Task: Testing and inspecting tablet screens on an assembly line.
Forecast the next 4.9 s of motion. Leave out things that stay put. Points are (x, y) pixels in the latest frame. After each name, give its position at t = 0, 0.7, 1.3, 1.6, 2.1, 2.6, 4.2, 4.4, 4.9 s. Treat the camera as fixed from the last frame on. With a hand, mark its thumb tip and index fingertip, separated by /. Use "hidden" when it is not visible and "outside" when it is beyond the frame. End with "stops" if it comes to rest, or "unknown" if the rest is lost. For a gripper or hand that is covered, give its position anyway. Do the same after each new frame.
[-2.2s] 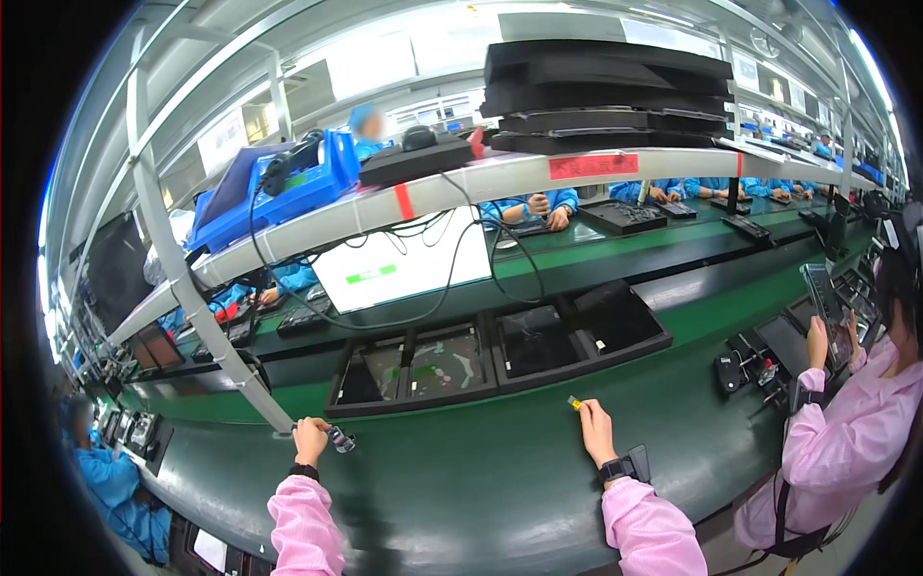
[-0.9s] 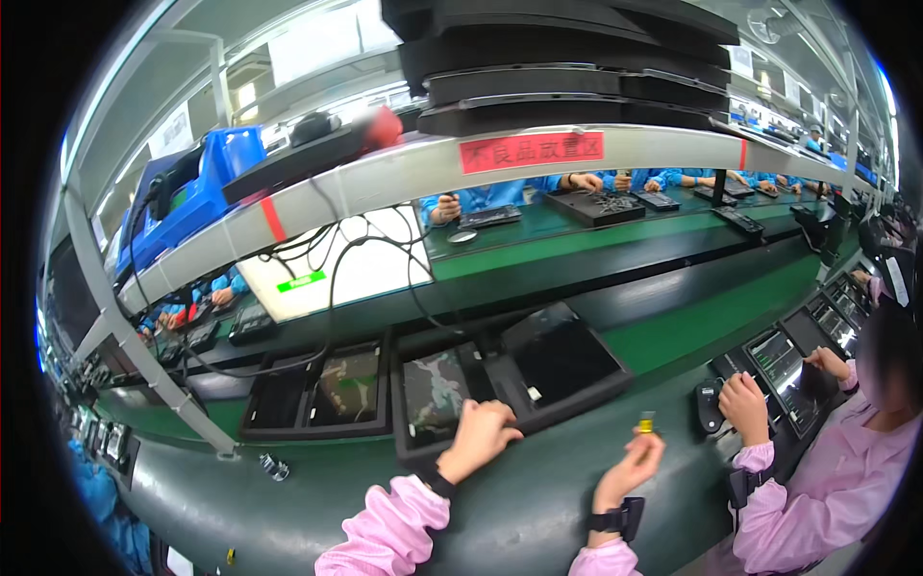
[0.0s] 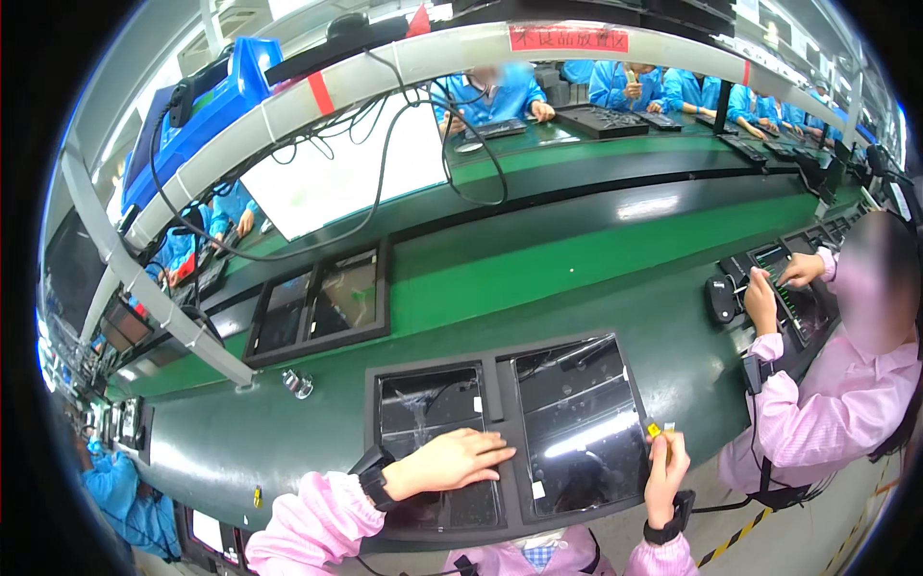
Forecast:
black tablet: (433, 439) (433, 439) (436, 457) (436, 457) (436, 457) (436, 457) (431, 479) stops
black tablet: (580, 426) (583, 428) (581, 427) (581, 427) (582, 427) (580, 433) (565, 442) stops
small yellow USB dongle: (653, 429) (663, 436) (650, 435) (644, 437) (639, 441) (641, 446) (653, 428) (651, 425) (654, 442)
left hand: (498, 478)/(510, 450) (515, 464)/(484, 465) (521, 471)/(495, 477) (520, 490)/(512, 475) (547, 499)/(540, 489) (514, 507)/(524, 495) (445, 432)/(462, 395) (443, 432)/(461, 394) (541, 428)/(540, 397)
right hand: (659, 438)/(654, 443) (669, 442)/(661, 452) (659, 442)/(651, 451) (654, 443)/(647, 453) (648, 446)/(641, 455) (652, 448)/(644, 460) (661, 432)/(652, 440) (660, 429)/(651, 438) (657, 450)/(645, 456)

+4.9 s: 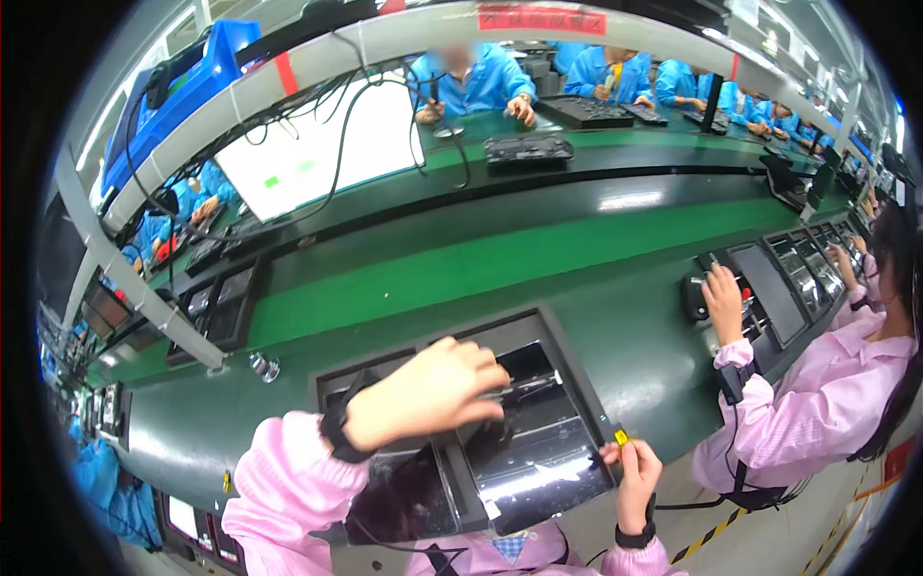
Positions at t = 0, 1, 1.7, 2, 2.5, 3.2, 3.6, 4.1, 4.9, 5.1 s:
small yellow USB dongle: (622, 438) (460, 535) (468, 527) (473, 532) (487, 529) (500, 551) (494, 566) outside (637, 472) (629, 495)
left hand: (498, 417)/(498, 386) (437, 537)/(436, 507) (453, 543)/(443, 508) (454, 538)/(444, 513) (446, 538)/(443, 513) (374, 540)/(371, 521) (355, 515)/(349, 490) (347, 545)/(357, 527) (469, 456)/(474, 410) (500, 383)/(530, 342)
right hand: (624, 446)/(612, 451) (464, 547)/(455, 541) (476, 528)/(469, 524) (482, 526)/(474, 526) (478, 533)/(474, 530) (499, 539)/(483, 540) (488, 568)/(470, 547) outside (635, 479)/(621, 486) (629, 495)/(613, 504)

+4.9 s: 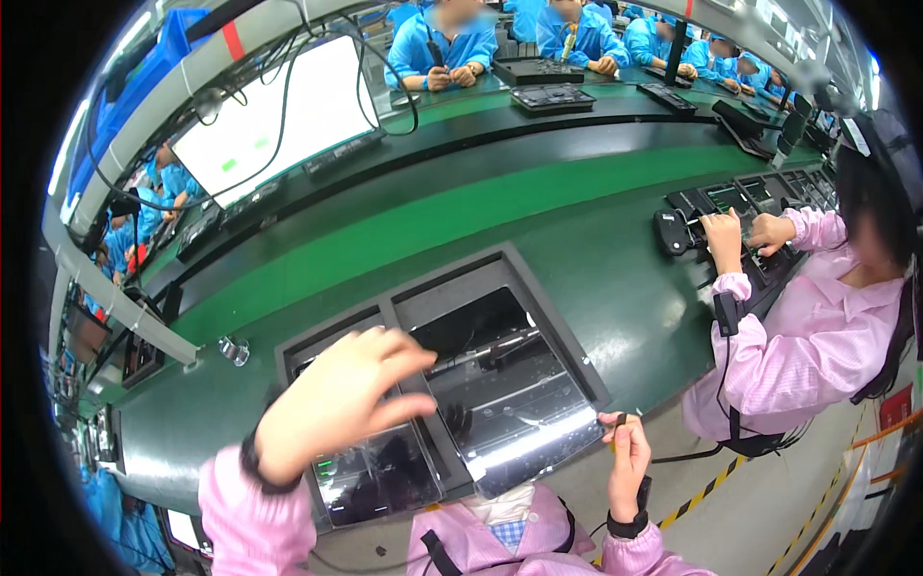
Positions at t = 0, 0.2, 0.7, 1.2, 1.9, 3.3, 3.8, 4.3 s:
small yellow USB dongle: (623, 419) (619, 445) (617, 448) (623, 434) (604, 449) (465, 419) (614, 380) (617, 450)
left hand: (433, 416)/(431, 363) (462, 337)/(489, 289) (468, 328)/(503, 294) (478, 507)/(487, 454) (506, 487)/(464, 439) (500, 531)/(479, 481) (503, 539)/(487, 488) (487, 524)/(467, 477)
right hand: (623, 427)/(608, 436) (618, 445)/(602, 457) (619, 448)/(606, 464) (626, 437)/(619, 454) (612, 446)/(610, 459) (473, 433)/(477, 416) (616, 387)/(608, 397) (625, 452)/(621, 465)

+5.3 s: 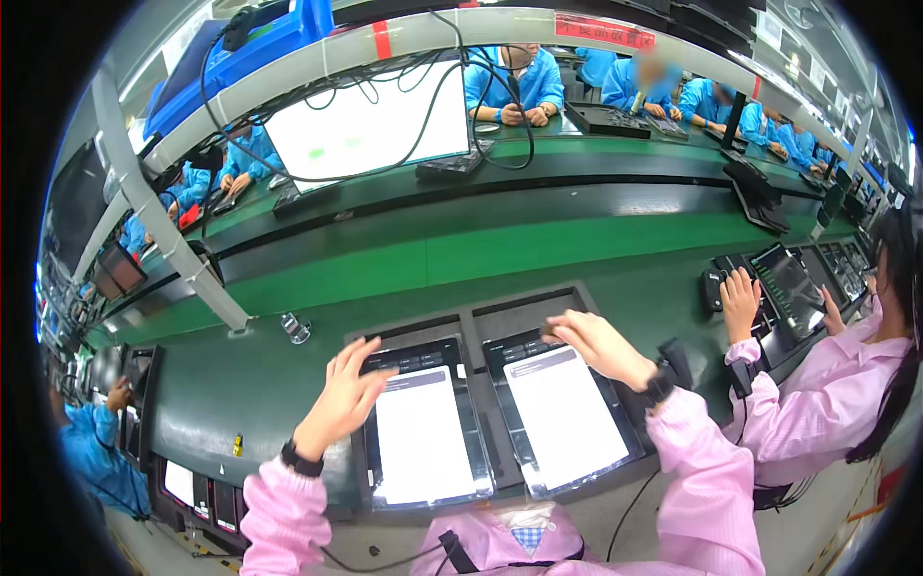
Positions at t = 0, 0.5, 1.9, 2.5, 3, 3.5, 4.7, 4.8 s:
small yellow USB dongle: (552, 338) (622, 435) (632, 420) (558, 403) (598, 401) (640, 429) (471, 500) (472, 500)
left hand: (384, 389)/(395, 378) (420, 511)/(435, 495) (390, 457)/(401, 435) (406, 443)/(418, 420) (429, 440)/(439, 422) (440, 512)/(448, 476) (461, 508)/(461, 466) (460, 506)/(461, 466)
right hand: (560, 334)/(556, 329) (631, 429)/(627, 430) (636, 426)/(634, 427) (570, 409)/(566, 400) (606, 404)/(604, 401) (640, 435)/(632, 436) (461, 503)/(453, 512) (460, 503)/(453, 512)

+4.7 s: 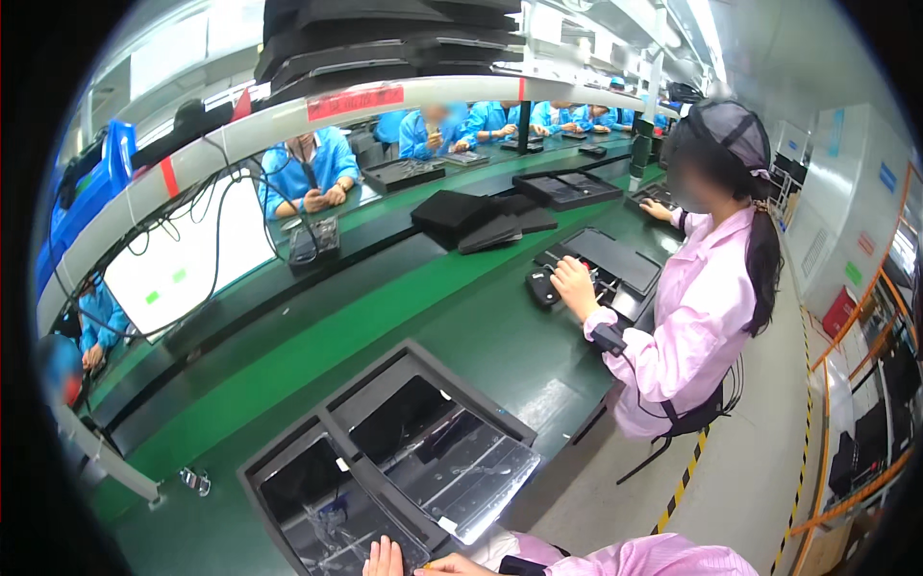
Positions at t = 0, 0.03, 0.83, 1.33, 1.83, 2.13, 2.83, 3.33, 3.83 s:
black foam tray: (371, 477) (370, 476) (372, 472) (306, 404) (279, 349) (271, 348) (256, 358) (230, 363) (230, 363)
black tablet: (330, 514) (329, 513) (324, 498) (261, 432) (239, 368) (232, 367) (222, 380) (201, 383) (201, 383)
black tablet: (441, 455) (441, 455) (438, 444) (354, 382) (316, 325) (308, 324) (289, 335) (265, 344) (265, 344)
small yellow USB dongle: (427, 567) (428, 567) (445, 488) (342, 409) (306, 335) (295, 328) (283, 344) (348, 360) (346, 385)
left hand: outside/(397, 542) outside/(396, 542) (432, 542)/(405, 511) (337, 479)/(321, 443) (296, 398)/(280, 366) (288, 398)/(272, 360) (287, 401)/(252, 382) (181, 445)/(165, 433) (187, 463)/(177, 457)
right hand: (420, 574)/outside (419, 574)/outside (444, 502)/(452, 493) (343, 425)/(353, 423) (302, 347)/(311, 351) (293, 337)/(302, 341) (279, 354)/(289, 360) (344, 370)/(339, 372) (342, 396)/(336, 398)

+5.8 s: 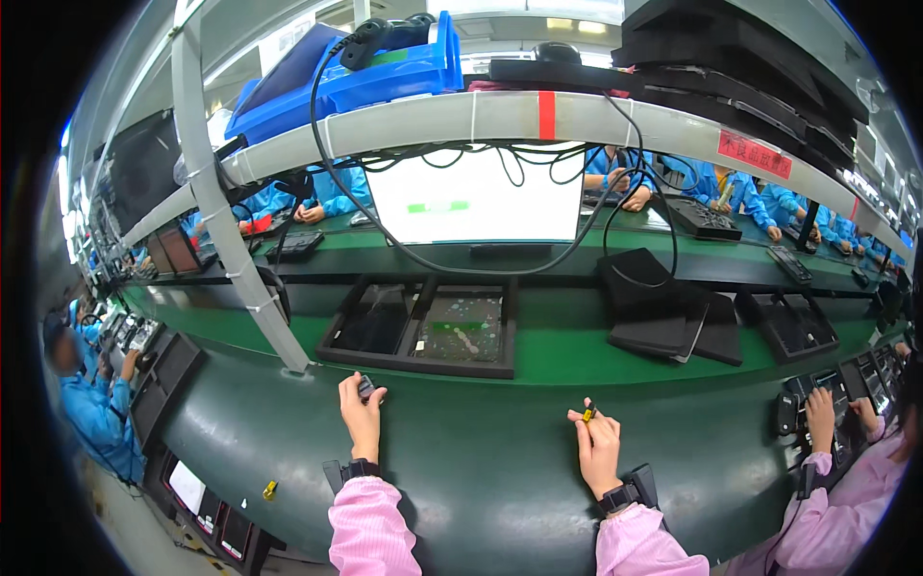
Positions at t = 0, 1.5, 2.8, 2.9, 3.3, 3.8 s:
small yellow USB dongle: (588, 412) (548, 436) (536, 438) (531, 440) (629, 435) (723, 418)
left hand: (380, 390)/(358, 374) (540, 438)/(544, 428) (531, 436)/(530, 428) (529, 436)/(527, 426) (543, 391)/(545, 392) (675, 341)/(672, 342)
right hand: (577, 424)/(570, 420) (549, 451)/(547, 453) (537, 449)/(537, 455) (539, 450)/(537, 450) (673, 430)/(677, 409) (719, 422)/(719, 415)

